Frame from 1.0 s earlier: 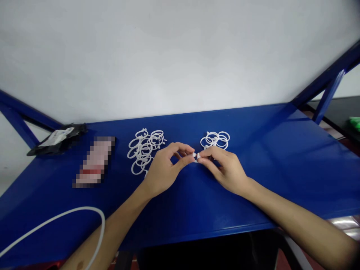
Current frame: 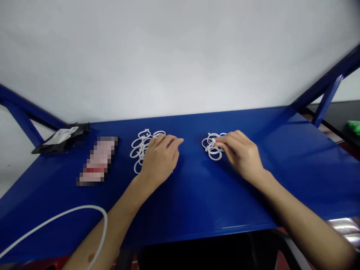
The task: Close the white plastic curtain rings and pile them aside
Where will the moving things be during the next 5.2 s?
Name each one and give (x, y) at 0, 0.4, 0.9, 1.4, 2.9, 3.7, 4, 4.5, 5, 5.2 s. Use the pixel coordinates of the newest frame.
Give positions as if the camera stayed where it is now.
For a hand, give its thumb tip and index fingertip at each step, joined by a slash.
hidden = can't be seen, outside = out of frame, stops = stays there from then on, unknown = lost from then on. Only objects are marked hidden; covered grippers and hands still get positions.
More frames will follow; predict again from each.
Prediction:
white plastic curtain ring: (217, 143) (226, 147) (228, 156) stops
white plastic curtain ring: hidden hidden hidden (192, 159) (217, 144) hidden hidden hidden hidden hidden
white plastic curtain ring: hidden hidden hidden hidden hidden (167, 141) (171, 144) (194, 158) (196, 159) (198, 161)
left hand: (176, 146)/(184, 141) (165, 144)/(169, 142) (167, 138)/(173, 135) (196, 160)/(199, 149) (171, 144)/(172, 137) (168, 141)/(170, 139) (174, 144)/(177, 140) (193, 156)/(200, 150) (193, 155)/(194, 152) (194, 156)/(195, 156)
right hand: (217, 143)/(212, 143) (224, 140)/(223, 142) (221, 139)/(221, 138) (200, 164)/(198, 159) (216, 139)/(216, 140) (227, 134)/(225, 136) (223, 135)/(222, 135) (202, 159)/(198, 155) (201, 158)/(199, 157) (203, 159)/(200, 161)

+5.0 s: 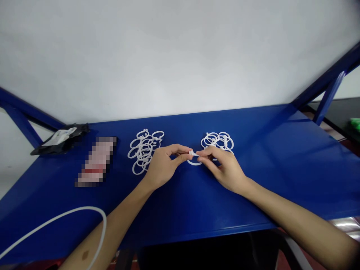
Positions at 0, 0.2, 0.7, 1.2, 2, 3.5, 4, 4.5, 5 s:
white plastic curtain ring: (195, 159) (196, 160) (197, 163) (224, 135) hidden hidden hidden hidden hidden
white plastic curtain ring: (158, 136) (158, 136) (158, 136) (158, 136) (164, 137) (197, 158) (199, 160) (224, 136) hidden
left hand: (192, 154)/(192, 152) (193, 156)/(193, 156) (194, 158)/(197, 160) (166, 143)/(166, 139) (166, 140)/(168, 140) (193, 154)/(196, 154) (196, 160)/(201, 159) (170, 147)/(167, 144) (168, 147)/(169, 144)
right hand: (200, 158)/(197, 157) (202, 159)/(198, 161) (203, 161)/(196, 165) (226, 129)/(223, 131) (225, 128)/(222, 131) (202, 157)/(199, 157) (204, 161)/(201, 163) (220, 134)/(217, 133) (220, 134)/(217, 133)

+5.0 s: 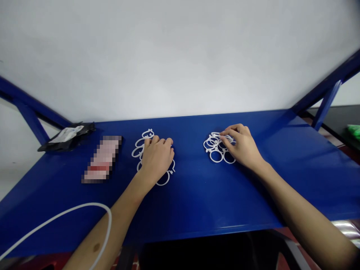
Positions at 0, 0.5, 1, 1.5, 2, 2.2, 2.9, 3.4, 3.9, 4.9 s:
white plastic curtain ring: hidden (177, 146) (199, 158) (201, 159) (203, 160) (202, 158) (228, 146) hidden hidden hidden
white plastic curtain ring: hidden hidden hidden hidden hidden hidden hidden hidden (190, 156) (200, 157)
left hand: (171, 147)/(172, 145) (177, 148)/(179, 143) (196, 157)/(199, 154) (197, 155)/(202, 152) (200, 158)/(206, 158) (199, 157)/(206, 155) (166, 143)/(164, 138) (165, 142)/(165, 142) (190, 149)/(193, 151) (196, 155)/(195, 152)
right hand: (223, 137)/(220, 135) (217, 142)/(214, 140) (205, 159)/(202, 159) (205, 157)/(206, 164) (205, 160)/(208, 168) (205, 158)/(206, 162) (223, 139)/(224, 142) (223, 137)/(222, 139) (202, 160)/(198, 148) (205, 156)/(202, 153)

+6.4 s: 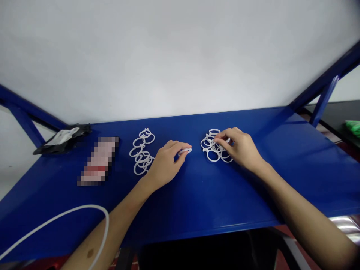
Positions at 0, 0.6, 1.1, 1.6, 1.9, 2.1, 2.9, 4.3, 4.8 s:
white plastic curtain ring: (184, 151) (195, 149) (199, 154) (197, 160) (197, 164) (198, 165) (214, 143) hidden hidden
left hand: (186, 151)/(192, 149) (192, 153)/(195, 155) (199, 163)/(201, 156) (196, 156)/(197, 159) (197, 160)/(203, 163) (197, 161)/(203, 162) (179, 143)/(179, 138) (185, 155)/(187, 148) (187, 161)/(190, 149)
right hand: (215, 139)/(216, 141) (206, 149)/(203, 147) (204, 151)/(202, 148) (201, 163)/(199, 163) (203, 166)/(199, 167) (202, 167)/(200, 169) (211, 142)/(211, 142) (198, 164)/(195, 150) (201, 160)/(196, 156)

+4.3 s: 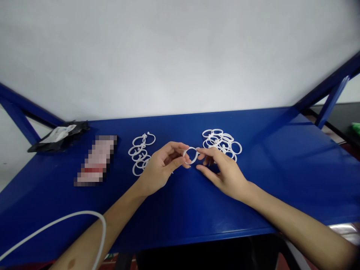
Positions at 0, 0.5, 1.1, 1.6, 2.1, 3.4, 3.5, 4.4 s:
white plastic curtain ring: (190, 155) (192, 160) (192, 165) (195, 160) (221, 143) hidden hidden hidden
white plastic curtain ring: hidden hidden hidden hidden (169, 167) (188, 164) stops
white plastic curtain ring: (159, 180) (159, 180) (159, 180) (159, 180) (159, 180) (181, 181) stops
left hand: (187, 157)/(189, 150) (189, 163)/(192, 151) (198, 174)/(196, 155) (183, 163)/(182, 149) (171, 159)/(171, 161) (184, 158)/(185, 157) (183, 157)/(185, 156) (196, 174)/(189, 161)
right hand: (200, 167)/(197, 152) (204, 163)/(198, 158) (203, 167)/(198, 163) (206, 162)/(205, 164) (217, 138)/(216, 138) (198, 168)/(190, 164) (199, 168)/(190, 164) (201, 166)/(194, 162)

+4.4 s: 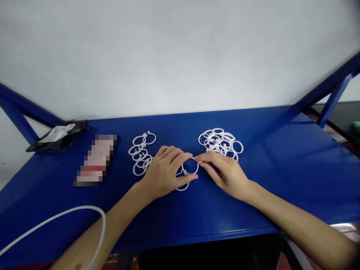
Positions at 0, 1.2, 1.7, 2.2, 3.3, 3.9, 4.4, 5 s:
white plastic curtain ring: (190, 166) (221, 145) hidden hidden hidden hidden hidden hidden
white plastic curtain ring: (181, 181) (181, 181) (180, 174) (187, 168) (188, 174) (228, 143) hidden hidden
white plastic curtain ring: (150, 138) (150, 138) (150, 138) (150, 138) (150, 138) (150, 138) (153, 140) (183, 149)
left hand: (198, 174)/(191, 160) (193, 198)/(189, 160) (188, 179)/(190, 159) (191, 174)/(197, 154) (187, 164)/(194, 159) (159, 140)/(157, 133) (156, 143)/(154, 147) (181, 157)/(183, 160)
right hand: (203, 165)/(196, 161) (219, 141)/(215, 141) (216, 144)/(213, 143) (201, 171)/(194, 164) (202, 181)/(192, 176) (225, 140)/(222, 138) (223, 142)/(223, 142) (207, 162)/(201, 155)

